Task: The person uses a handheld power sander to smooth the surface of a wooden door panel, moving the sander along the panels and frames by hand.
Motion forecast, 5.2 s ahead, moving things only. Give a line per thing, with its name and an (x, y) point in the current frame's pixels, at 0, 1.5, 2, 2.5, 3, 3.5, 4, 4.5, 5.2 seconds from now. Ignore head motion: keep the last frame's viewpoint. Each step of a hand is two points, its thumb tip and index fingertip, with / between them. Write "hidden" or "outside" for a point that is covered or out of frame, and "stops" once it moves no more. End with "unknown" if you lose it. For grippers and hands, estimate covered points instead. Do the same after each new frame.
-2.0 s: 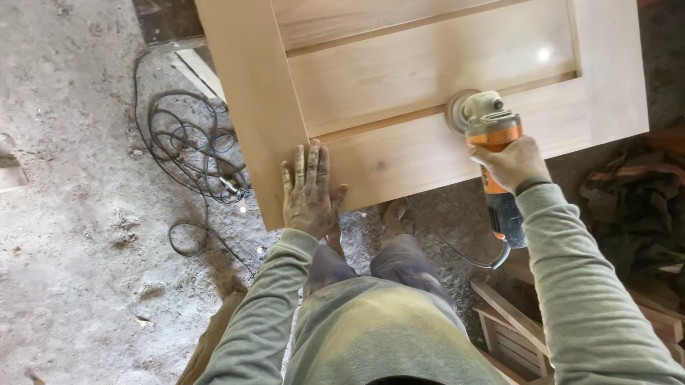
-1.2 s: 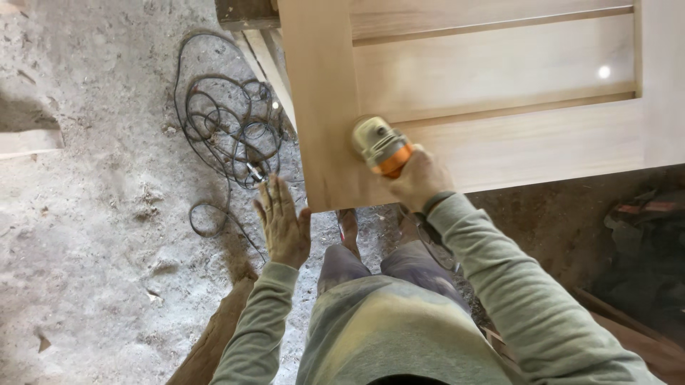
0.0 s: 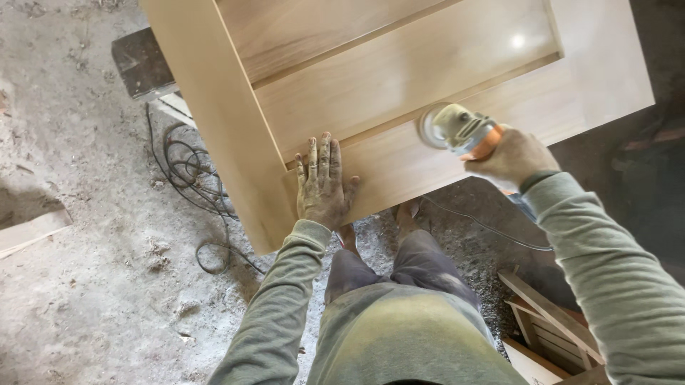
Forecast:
orange and grey power sander: (482, 144) (463, 150) (348, 181) (343, 215) (478, 169) (587, 136) (602, 165) (508, 200) (384, 225)
left hand: (357, 176)/(334, 139) (330, 187)/(306, 152) (258, 249)/(222, 229) (250, 235)/(213, 212) (369, 184)/(348, 147) (399, 169)/(383, 127) (396, 170)/(382, 128) (348, 196)/(329, 158) (255, 239)/(220, 213)
right hand: (469, 169)/(484, 150) (443, 159)/(458, 161) (342, 202)/(358, 180) (346, 240)/(362, 216) (466, 193)/(485, 177) (569, 149)/(588, 147) (579, 161)/(594, 162) (488, 204)/(505, 200) (375, 245)/(395, 226)

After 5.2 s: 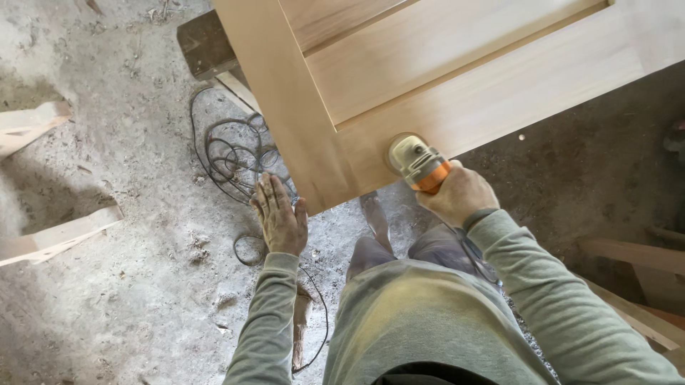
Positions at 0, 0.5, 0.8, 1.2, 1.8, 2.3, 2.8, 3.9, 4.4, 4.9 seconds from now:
orange and grey power sander: (430, 176) (404, 190) (489, 166) (575, 137) (683, 97) outside outside hidden hidden outside
black power cord: (233, 160) (233, 160) (233, 160) (233, 160) (233, 160) (233, 160) (377, 225) (465, 200) (524, 14) (528, 71)
left hand: (303, 198)/(270, 175) (305, 187)/(270, 166) (382, 158)/(355, 126) (429, 134)/(407, 97) (427, 130)/(403, 95) (488, 154)/(465, 108) (364, 227)/(367, 227) outside outside outside
right hand: (422, 196)/(441, 179) (406, 213)/(422, 191) (487, 190)/(505, 169) (563, 160)/(591, 146) (666, 123)/outside outside outside unknown

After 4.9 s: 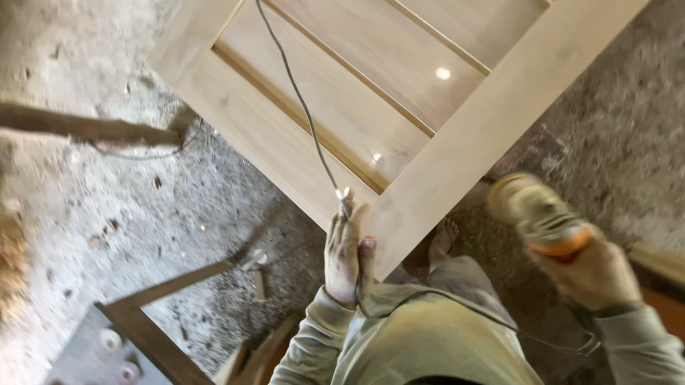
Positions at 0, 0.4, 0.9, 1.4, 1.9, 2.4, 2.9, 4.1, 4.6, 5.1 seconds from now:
orange and grey power sander: (557, 233) (422, 245) (402, 230) (499, 140) (603, 56) (509, 127) (466, 171) (389, 255) (416, 251) (414, 236)
black power cord: (326, 166) (285, 260) (287, 252) (367, 176) (380, 177) (325, 236) (263, 319) hidden (257, 342) (267, 339)
left hand: (368, 235)/(362, 205) (341, 245)/(327, 221) (341, 244)/(326, 223) (407, 219)/(383, 199) (407, 215)/(385, 196) (364, 239)/(351, 221) (324, 264)/(316, 236) unknown
right hand: (534, 256)/(554, 238) (426, 269)/(433, 244) (410, 250)/(416, 226) (500, 164)/(507, 137) (572, 68)/(592, 56) (490, 141)/(506, 127) (451, 188)/(469, 171) (397, 276)/(406, 245) (423, 273)/(432, 240) (415, 258)/(416, 229)

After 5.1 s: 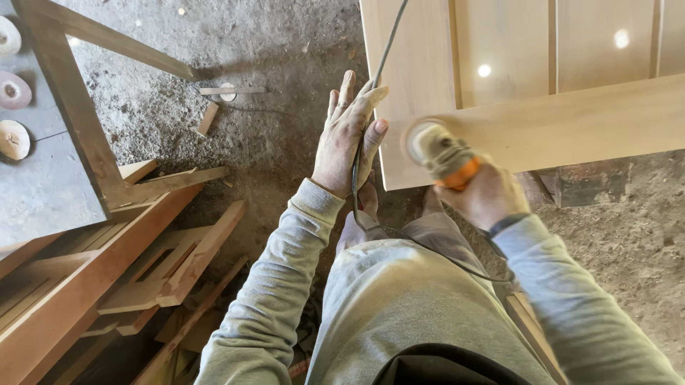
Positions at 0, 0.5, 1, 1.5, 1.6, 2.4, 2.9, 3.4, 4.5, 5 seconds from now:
orange and grey power sander: (455, 169) (446, 172) (459, 185) (440, 202) (448, 202) (603, 195) (630, 199) (516, 190) (617, 169) outside
black power cord: (363, 128) (362, 130) (368, 131) (369, 132) (374, 130) (408, 120) (410, 115) (411, 114) (469, 106) (514, 104)
left hand: (387, 121)/(382, 88) (386, 120)/(382, 89) (393, 123)/(387, 89) (392, 123)/(387, 94) (396, 126)/(390, 98) (423, 143)/(413, 115) (423, 139)/(414, 113) (422, 139)/(415, 112) (488, 160)/(473, 120) (533, 162)/(519, 118)
right hand: (441, 189)/(460, 165) (437, 196)/(468, 177) (444, 203)/(468, 191) (434, 225)/(459, 204) (441, 226)/(468, 202) (579, 208)/(603, 197) (602, 192)/(623, 194) (494, 208)/(521, 199) (601, 193)/(631, 176) outside

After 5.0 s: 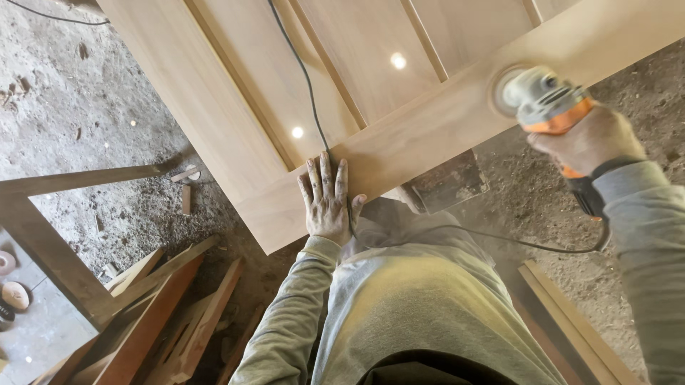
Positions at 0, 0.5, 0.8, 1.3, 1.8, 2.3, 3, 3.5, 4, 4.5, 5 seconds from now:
orange and grey power sander: (559, 120) (575, 133) (496, 166) (400, 204) (318, 215) (444, 154) (596, 87) (605, 64) (509, 112) (408, 145) (326, 176)
black power cord: (327, 152) (328, 155) (316, 165) (213, 228) (225, 215) (311, 181) (366, 158) (336, 178) (282, 197) (225, 218) (215, 218)
left hand: (365, 193)/(341, 159) (363, 192)/(340, 158) (336, 201)/(325, 165) (209, 243)/(225, 201) (231, 240)/(238, 200) (334, 207)/(319, 174) (398, 186)/(375, 156) (361, 202)/(345, 174) (300, 224)/(297, 193) (232, 240)/(240, 206) (219, 241)/(231, 206)
right hand: (537, 141)/(560, 124) (547, 138)/(570, 130) (470, 175)/(497, 165) (388, 228)/(410, 209) (331, 236)/(344, 211) (441, 183)/(463, 153) (574, 114)/(600, 95) (575, 68)/(598, 58) (481, 120)/(504, 109) (392, 166)/(414, 150) (331, 201)/(345, 177)

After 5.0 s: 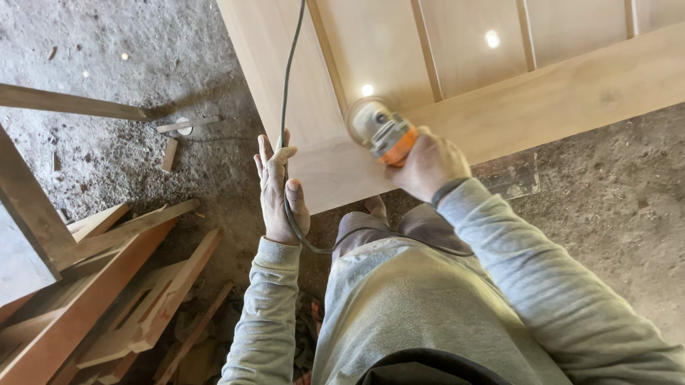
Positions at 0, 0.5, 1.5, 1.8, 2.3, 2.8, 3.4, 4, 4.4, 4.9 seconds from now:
orange and grey power sander: (393, 141) (395, 164) (581, 116) (626, 113) (442, 132) (371, 187) (567, 139) outside outside (656, 108)
black power cord: (284, 155) (302, 145) (413, 137) (392, 138) (267, 171) (278, 158) (419, 139) (526, 126) (556, 123) (481, 142)
left hand: (294, 179)/(295, 148) (315, 174)/(312, 146) (440, 174)/(419, 142) (418, 175)/(398, 141) (245, 186)/(278, 142) (274, 178)/(287, 146) (447, 172)/(422, 141) (556, 167)/(530, 131) (594, 168)/(554, 133) (520, 189)/(483, 150)
right hand: (392, 169)/(412, 147) (403, 192)/(422, 167) (562, 141)/(589, 123) (594, 112)/(615, 111) (430, 156)/(450, 137) (385, 212)/(402, 186) (550, 165)/(581, 147) outside outside (628, 119)/(653, 109)

